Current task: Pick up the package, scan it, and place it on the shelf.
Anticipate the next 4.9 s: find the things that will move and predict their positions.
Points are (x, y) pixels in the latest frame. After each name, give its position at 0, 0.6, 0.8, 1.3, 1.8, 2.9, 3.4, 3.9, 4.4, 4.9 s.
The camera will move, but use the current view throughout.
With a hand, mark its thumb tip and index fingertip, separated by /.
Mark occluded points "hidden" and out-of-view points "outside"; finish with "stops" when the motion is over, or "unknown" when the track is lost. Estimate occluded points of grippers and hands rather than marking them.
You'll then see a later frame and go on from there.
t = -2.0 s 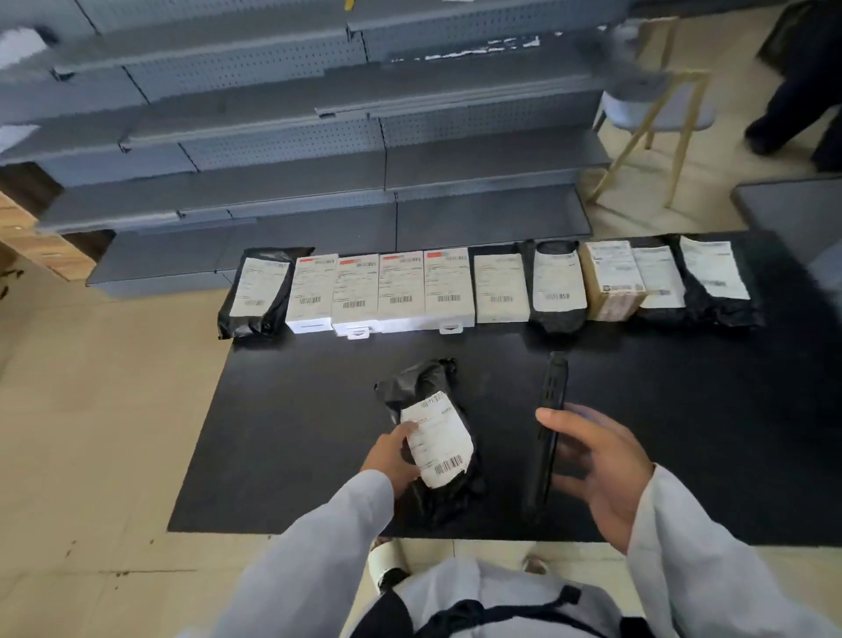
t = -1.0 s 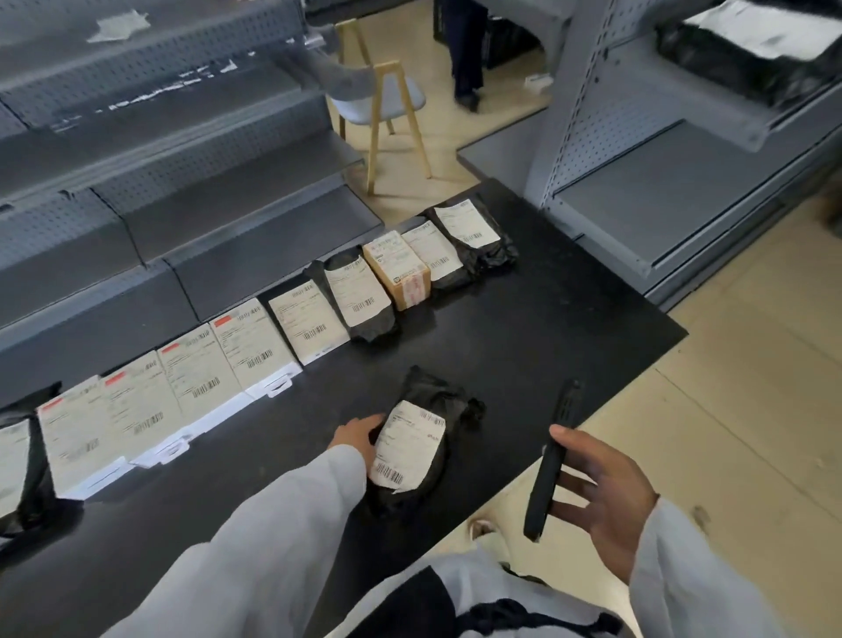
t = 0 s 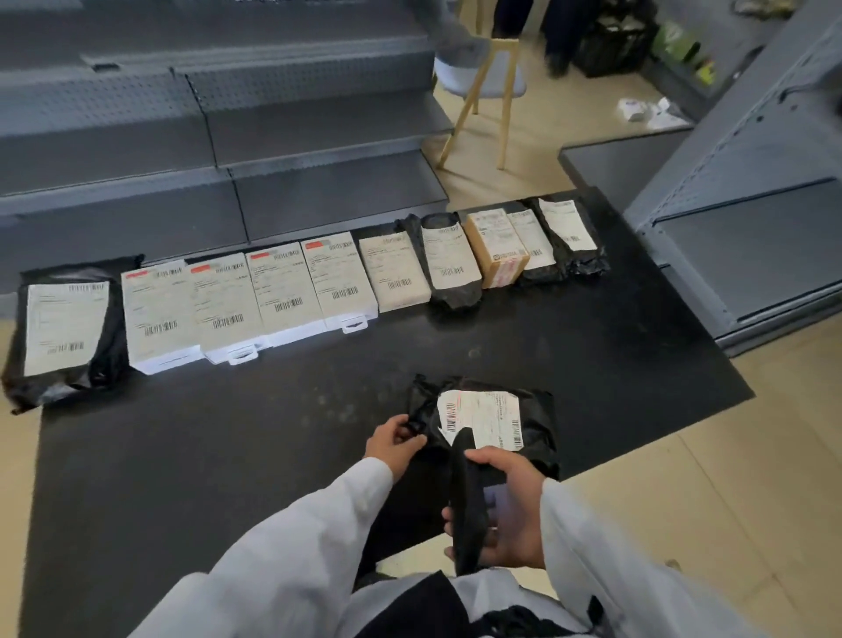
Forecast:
black plastic mailer with white label: (484, 421) (480, 418) (493, 418) (522, 438) (557, 484) outside outside outside outside outside
black handheld barcode scanner: (466, 501) (486, 488) (512, 492) (559, 521) (550, 512) outside outside outside outside outside
left hand: (427, 446)/(410, 428) (426, 421)/(409, 411) (443, 400)/(432, 370) (502, 431)/(491, 395) (483, 457)/(480, 452) outside outside outside outside outside
right hand: (455, 462)/(454, 504) (485, 450)/(467, 483) (521, 449)/(495, 478) (571, 485)/(545, 507) (544, 478)/(538, 486) outside outside outside outside outside

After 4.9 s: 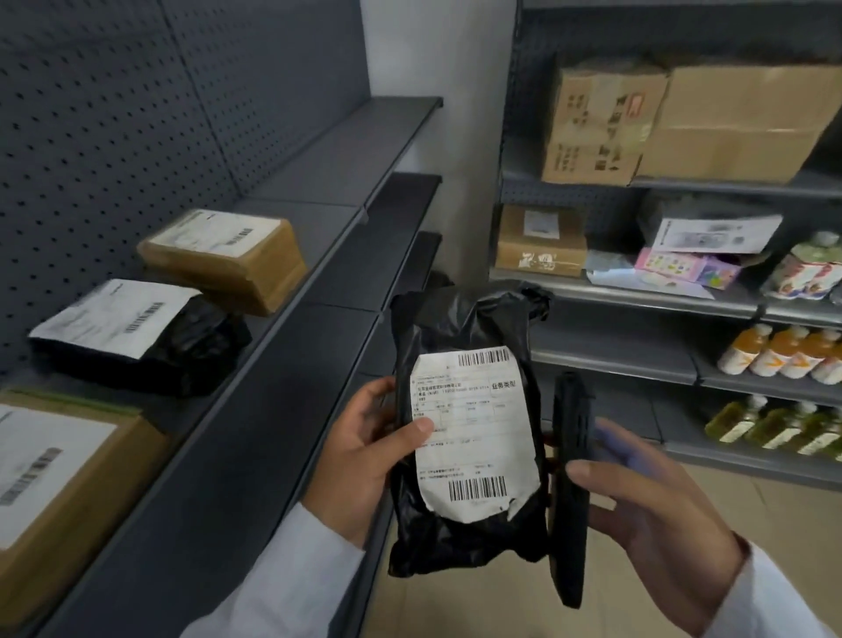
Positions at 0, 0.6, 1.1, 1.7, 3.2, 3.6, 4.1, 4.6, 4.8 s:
black plastic mailer with white label: (470, 428) (384, 206) (334, 184) (302, 199) hidden hidden hidden hidden hidden
black handheld barcode scanner: (570, 488) (439, 196) (373, 170) (335, 186) outside hidden hidden hidden hidden
left hand: (429, 429)/(413, 384) (356, 228)/(341, 207) (315, 202)/(303, 187) (291, 222)/(284, 221) unknown
right hand: (568, 479)/(544, 419) (444, 179)/(407, 192) (370, 161)/(352, 173) (309, 168)/(307, 178) unknown

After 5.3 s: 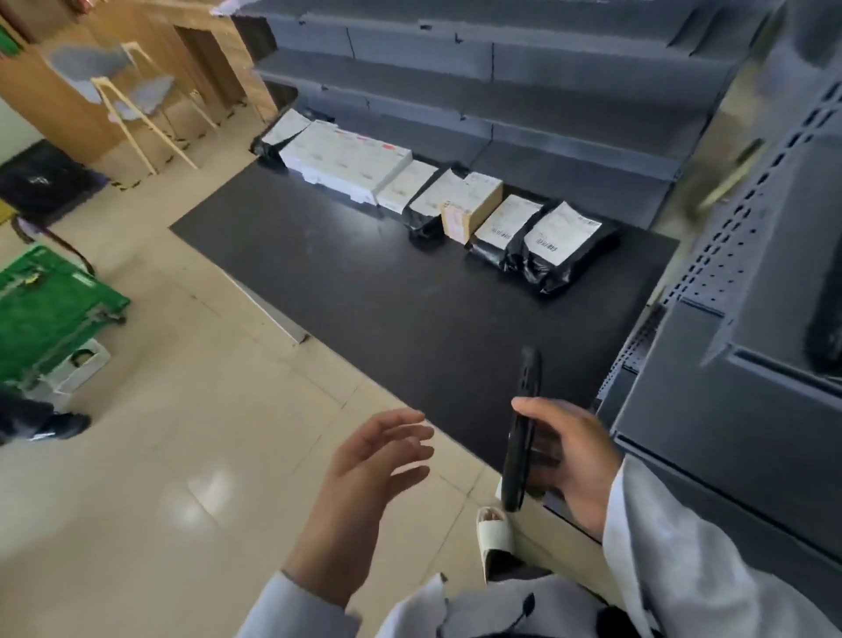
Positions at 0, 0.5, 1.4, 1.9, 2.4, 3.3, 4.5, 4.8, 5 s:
crinkled black mailer with white label: (563, 242) (563, 242) (551, 251) (470, 343) (449, 345) (442, 336) (442, 336) (443, 340) (446, 346)
black handheld barcode scanner: (521, 429) (559, 340) (547, 340) (538, 356) (466, 367) (380, 345) (404, 381) stops
left hand: (419, 448)/(426, 424) (491, 333)/(498, 327) (525, 294)/(524, 293) (405, 344)/(407, 343) (400, 342)/(398, 324) (403, 325)/(397, 285) (403, 312)/(417, 279) (448, 291)/(457, 289) (429, 327)/(452, 307)
right hand: (508, 406)/(518, 411) (559, 320)/(559, 320) (565, 323)/(562, 323) (546, 335)/(540, 339) (477, 325)/(461, 362) (385, 313)/(383, 353) (434, 359)/(414, 376) (432, 366)/(416, 385) (429, 363)/(417, 383)

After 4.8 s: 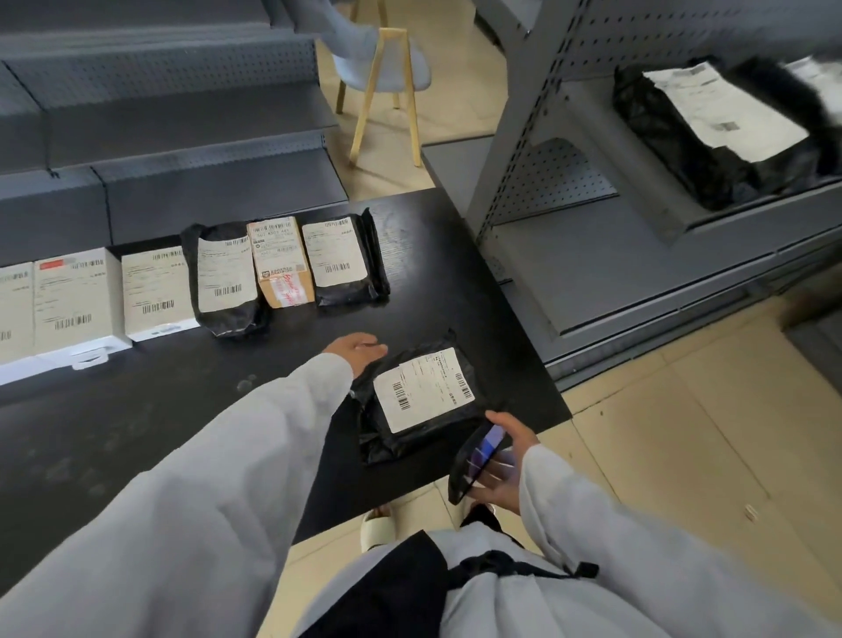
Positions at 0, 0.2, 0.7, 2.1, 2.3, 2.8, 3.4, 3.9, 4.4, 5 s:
crinkled black mailer with white label: (422, 392) (424, 394) (389, 410) (544, 345) (578, 340) (586, 303) (586, 286) (583, 274) stops
black handheld barcode scanner: (476, 460) (471, 461) (442, 460) (611, 357) (647, 357) (648, 315) (643, 281) (677, 283) (694, 343) (609, 365)
left hand: (385, 349)/(375, 341) (399, 394)/(382, 360) (362, 450)/(347, 433) (530, 392)/(526, 365) (567, 383)/(560, 360) (571, 336)/(574, 314) (573, 307)/(573, 285) (585, 308)/(567, 289) (589, 391)/(580, 373) (525, 445)/(506, 430)
right hand: (479, 416)/(478, 445) (473, 416)/(473, 443) (421, 432)/(435, 448) (603, 346)/(596, 350) (641, 345)/(636, 342) (646, 303)/(633, 305) (638, 266)/(635, 272) (676, 270)/(671, 275) (705, 320)/(667, 332) (613, 341)/(580, 353)

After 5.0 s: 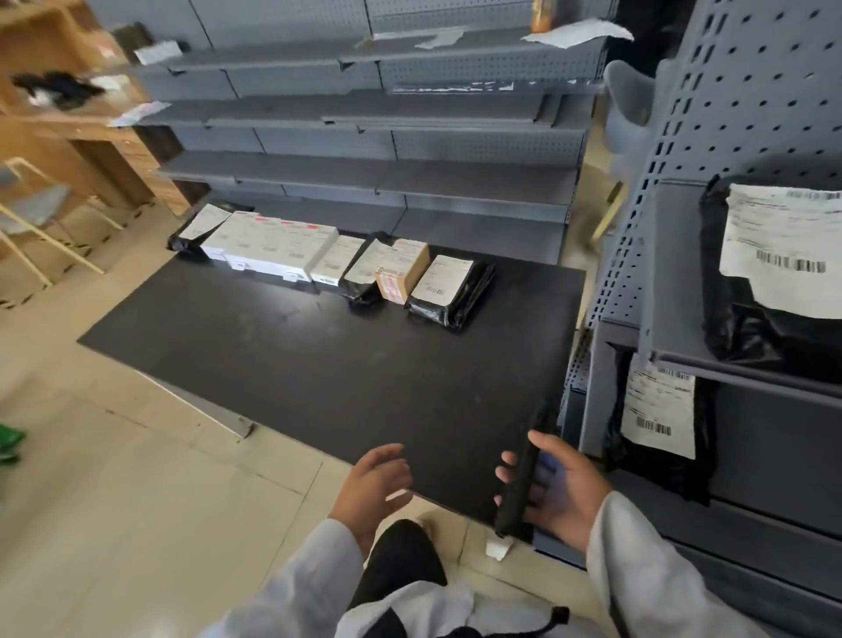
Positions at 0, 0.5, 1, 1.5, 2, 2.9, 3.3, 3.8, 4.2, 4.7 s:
rectangular black mailer with white label: (447, 287) (447, 287) (440, 275) (436, 285) (408, 370) (381, 416) (366, 391) (360, 370) (368, 377) (372, 385)
black handheld barcode scanner: (522, 467) (483, 388) (457, 390) (452, 408) (446, 446) (437, 556) (402, 509) (344, 459) (343, 452) (383, 458)
left hand: (405, 472)/(407, 452) (398, 367)/(401, 357) (442, 318)/(450, 296) (423, 347)/(437, 309) (383, 451)/(411, 402) (342, 473)/(336, 453) (374, 419)/(362, 400) (367, 418)/(379, 389) (369, 408)/(393, 388) (373, 416)/(394, 395)
right hand: (527, 438)/(514, 441) (479, 362)/(481, 378) (462, 365)/(461, 385) (456, 380)/(463, 403) (451, 417)/(448, 430) (456, 522)/(440, 532) (368, 482)/(420, 479) (321, 421)/(357, 465) (335, 417)/(349, 451) (378, 424)/(399, 454)

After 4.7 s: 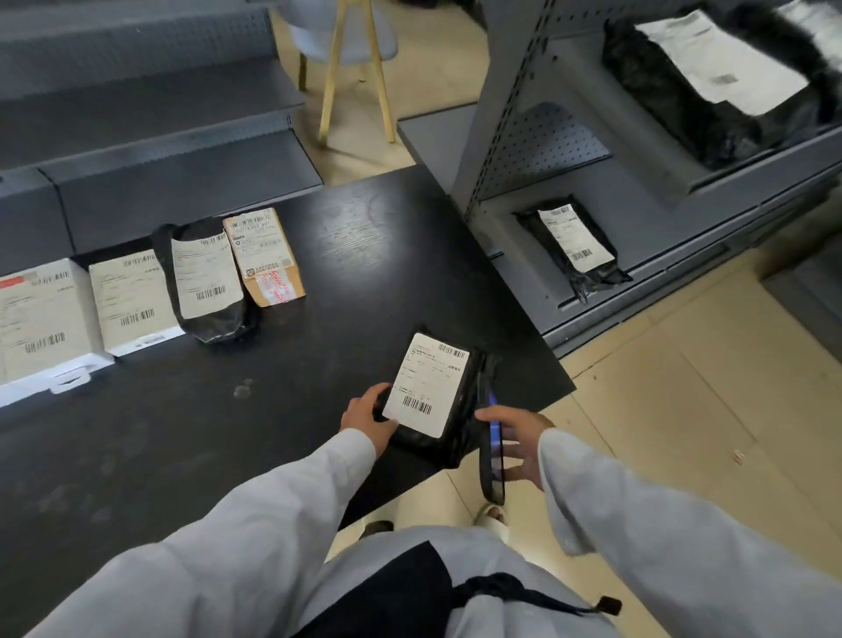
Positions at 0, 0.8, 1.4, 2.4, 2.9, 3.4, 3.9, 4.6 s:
rectangular black mailer with white label: (434, 391) (490, 392) outside outside outside outside outside (709, 200)
black handheld barcode scanner: (491, 438) (487, 433) (773, 459) outside outside outside (795, 258) (692, 210)
left hand: (397, 425)/(390, 390) (427, 420)/(430, 394) (653, 403)/(689, 367) (801, 332)/(803, 292) (792, 269)/(793, 230) (822, 301)/(806, 273) (738, 290)/(722, 272) (642, 251)/(623, 227)
right hand: (467, 418)/(485, 424) (481, 401)/(481, 416) (789, 434)/(760, 426) outside outside outside (798, 250)/(772, 257) (695, 201)/(674, 209)

